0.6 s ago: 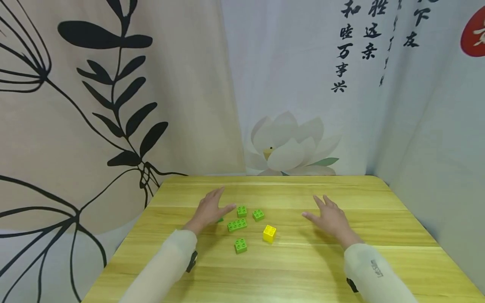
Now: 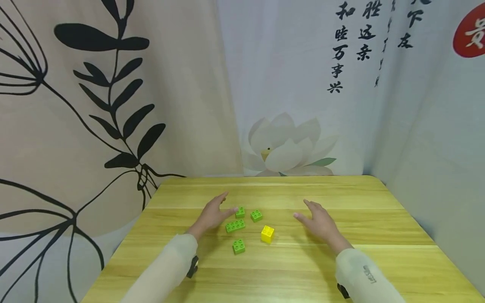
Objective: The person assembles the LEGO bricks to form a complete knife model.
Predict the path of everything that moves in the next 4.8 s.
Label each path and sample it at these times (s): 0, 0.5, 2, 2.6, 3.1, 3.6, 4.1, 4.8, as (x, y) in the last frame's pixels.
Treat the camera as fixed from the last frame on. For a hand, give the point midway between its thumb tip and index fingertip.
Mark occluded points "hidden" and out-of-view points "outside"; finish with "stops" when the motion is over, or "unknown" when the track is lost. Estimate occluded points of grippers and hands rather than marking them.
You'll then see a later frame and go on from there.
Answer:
left hand: (228, 199) (227, 206) (227, 219) (227, 221) (227, 224) (229, 225) (229, 228) (229, 220)
right hand: (295, 207) (286, 214) (264, 234) (270, 232) stops

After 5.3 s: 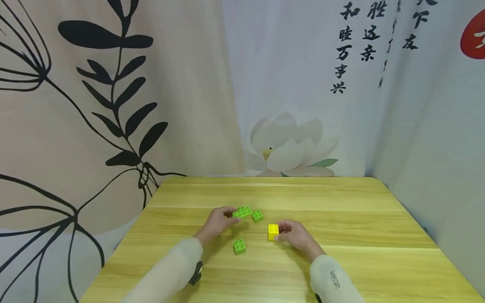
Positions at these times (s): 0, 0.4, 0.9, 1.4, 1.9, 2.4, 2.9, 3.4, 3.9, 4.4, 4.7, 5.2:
long lime green brick: (242, 213) (252, 214) (260, 217) (267, 222) (272, 226) stops
left hand: (235, 215) (245, 215) (253, 219) (260, 223) (265, 227) stops

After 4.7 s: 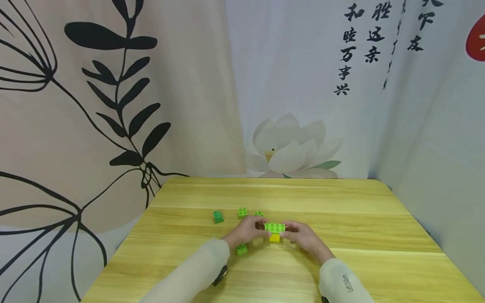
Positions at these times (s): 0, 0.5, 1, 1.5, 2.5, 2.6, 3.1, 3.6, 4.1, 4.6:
lime green square brick: (242, 249) (242, 249) (242, 249) (242, 249) (241, 247) (241, 247) (241, 247) (240, 246) (241, 240) (248, 225)
left hand: (267, 229) (266, 228) (256, 223) (237, 229) (234, 245) (235, 246) (236, 248) (235, 247) (236, 241) (242, 225)

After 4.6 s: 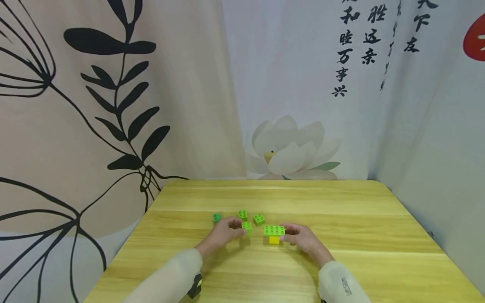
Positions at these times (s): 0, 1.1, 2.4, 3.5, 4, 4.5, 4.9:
lime green square brick: (247, 227) (264, 219) (274, 225) stops
left hand: (241, 227) (259, 220) (269, 227) stops

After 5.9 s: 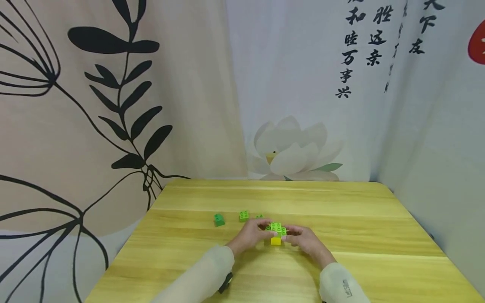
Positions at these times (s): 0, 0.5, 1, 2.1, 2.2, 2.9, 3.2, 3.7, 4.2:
left hand: (271, 228) (272, 228) (265, 223) (239, 208) (238, 209) (239, 214) stops

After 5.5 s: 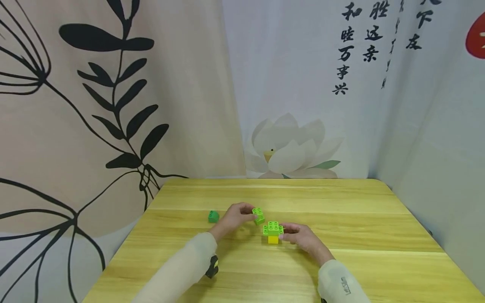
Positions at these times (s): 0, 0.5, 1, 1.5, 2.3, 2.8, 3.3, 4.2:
lime green square brick: (258, 212) (261, 214) (264, 214) (266, 215) (271, 220) stops
left hand: (252, 213) (256, 214) (258, 214) (260, 216) (265, 220) (267, 223) stops

